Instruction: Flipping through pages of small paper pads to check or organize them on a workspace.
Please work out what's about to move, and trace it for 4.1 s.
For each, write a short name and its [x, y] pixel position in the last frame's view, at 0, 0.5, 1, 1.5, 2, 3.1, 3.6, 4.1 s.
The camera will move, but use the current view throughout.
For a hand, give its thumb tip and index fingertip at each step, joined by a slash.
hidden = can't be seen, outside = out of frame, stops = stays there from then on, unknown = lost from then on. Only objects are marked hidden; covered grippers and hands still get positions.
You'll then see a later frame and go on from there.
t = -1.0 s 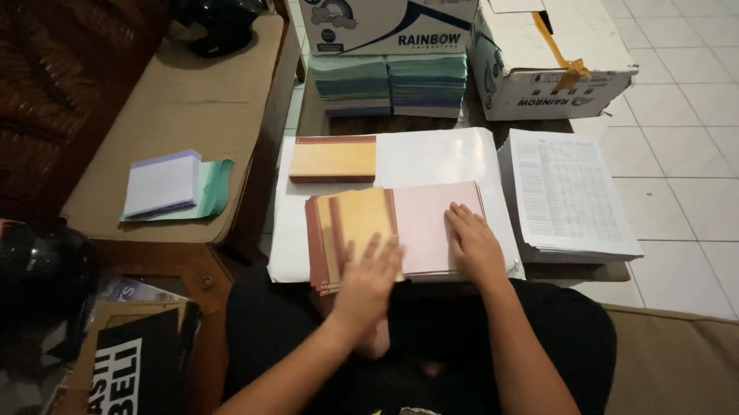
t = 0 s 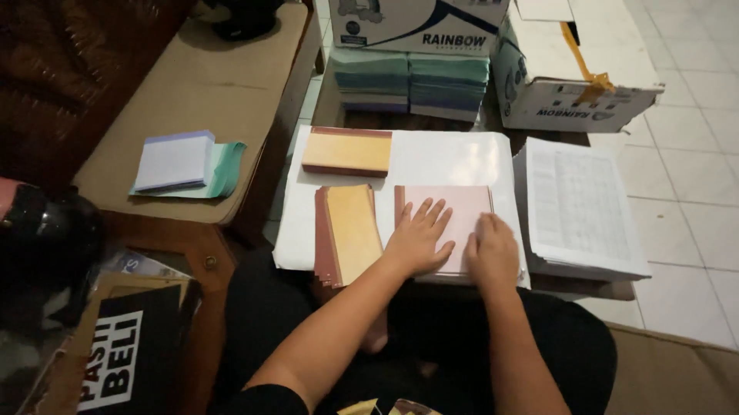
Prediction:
yellow and pink paper sheet with maroon edge: [446, 228] [445, 227] [445, 222] [446, 224] [425, 222] [426, 229] stops
left hand: [455, 244]/[450, 211] [454, 242]/[449, 211] [448, 220]/[450, 220] [443, 223]/[446, 227] [420, 227]/[408, 178] [437, 209]/[438, 186] stops
right hand: [473, 235]/[482, 216] [486, 234]/[498, 229] [465, 237]/[450, 227] [505, 226]/[491, 218] [442, 247]/[438, 225] [448, 243]/[443, 215] [451, 253]/[446, 223] [440, 209]/[442, 184]

